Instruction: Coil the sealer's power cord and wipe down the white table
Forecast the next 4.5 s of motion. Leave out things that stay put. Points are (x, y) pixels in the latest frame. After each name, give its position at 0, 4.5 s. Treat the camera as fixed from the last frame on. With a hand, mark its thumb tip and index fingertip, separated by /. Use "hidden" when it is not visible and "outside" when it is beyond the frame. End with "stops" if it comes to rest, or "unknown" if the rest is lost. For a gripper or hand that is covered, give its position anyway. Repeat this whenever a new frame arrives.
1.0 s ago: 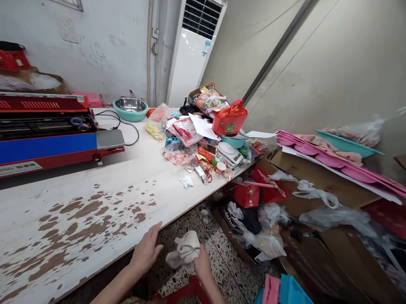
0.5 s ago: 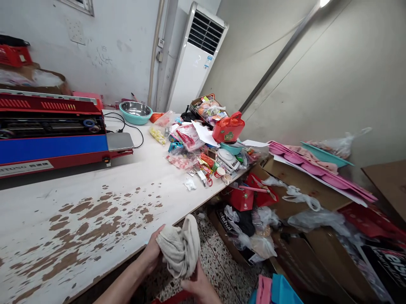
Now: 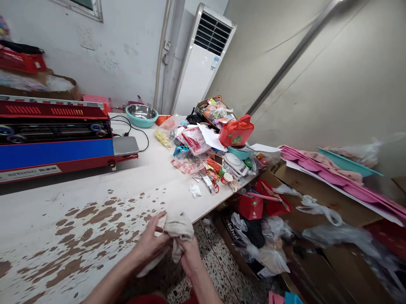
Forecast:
right hand: (175, 237)/(178, 220) outside

